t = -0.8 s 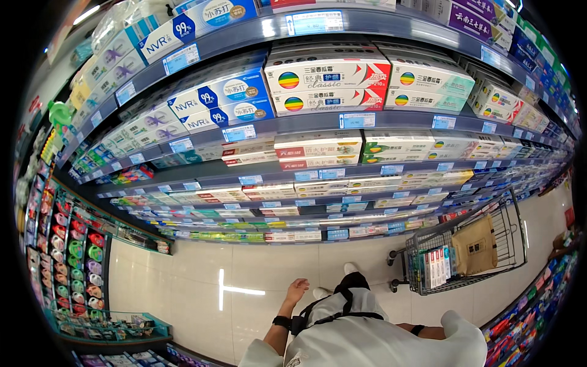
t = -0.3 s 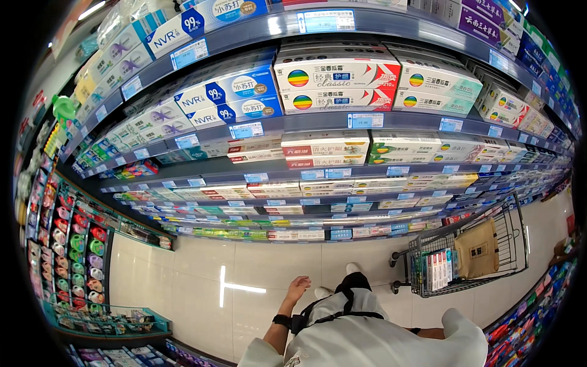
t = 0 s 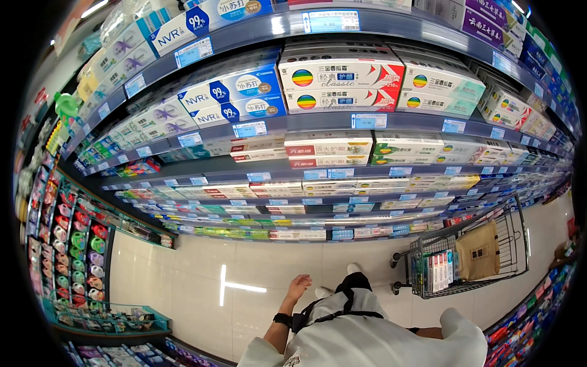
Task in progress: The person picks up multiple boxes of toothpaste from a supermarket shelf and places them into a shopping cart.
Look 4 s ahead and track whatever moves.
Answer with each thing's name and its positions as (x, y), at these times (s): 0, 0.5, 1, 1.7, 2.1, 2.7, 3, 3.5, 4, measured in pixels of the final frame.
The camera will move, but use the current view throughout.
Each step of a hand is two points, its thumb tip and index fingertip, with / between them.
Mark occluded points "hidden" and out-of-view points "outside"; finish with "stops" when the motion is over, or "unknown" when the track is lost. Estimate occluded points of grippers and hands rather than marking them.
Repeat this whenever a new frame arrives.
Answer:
left hand: (307, 280)/(310, 276) (307, 276)/(308, 273) (307, 273)/(307, 270) (305, 274)/(306, 271) (305, 274)/(306, 272) (301, 275)/(302, 272) (299, 276)/(299, 273) (293, 275)/(295, 272) (275, 242)/(275, 237)
right hand: (433, 319)/(433, 321) (433, 315)/(433, 317) (431, 314)/(432, 315) (430, 314)/(431, 316) (431, 314)/(432, 315) (432, 315)/(432, 315) (415, 315)/(413, 316) (363, 286)/(359, 286) (290, 227)/(287, 220)

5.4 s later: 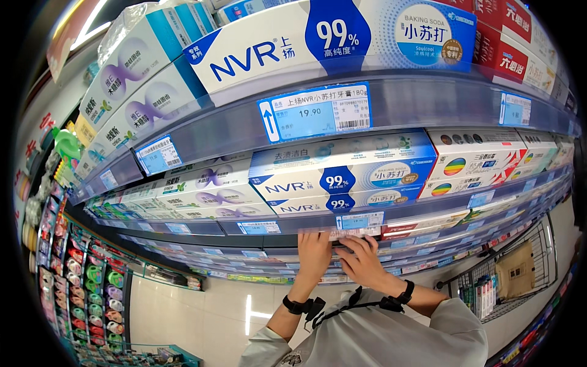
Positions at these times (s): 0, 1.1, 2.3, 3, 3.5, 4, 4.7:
white and red toothpaste box: (343, 234) (366, 299) (481, 289) (487, 302) (481, 298) (479, 298) (486, 294)
left hand: (328, 240)/(329, 227) (351, 305)/(349, 306) (475, 281)/(471, 274) (478, 292)/(472, 289) (457, 298)/(453, 298) (453, 300)/(449, 301) (431, 308)/(430, 307)
right hand: (345, 262)/(339, 249) (399, 300)/(395, 296) (502, 281)/(496, 281) (494, 308)/(490, 308) (489, 305)/(493, 300) (485, 306)/(486, 303) (491, 306)/(494, 300)

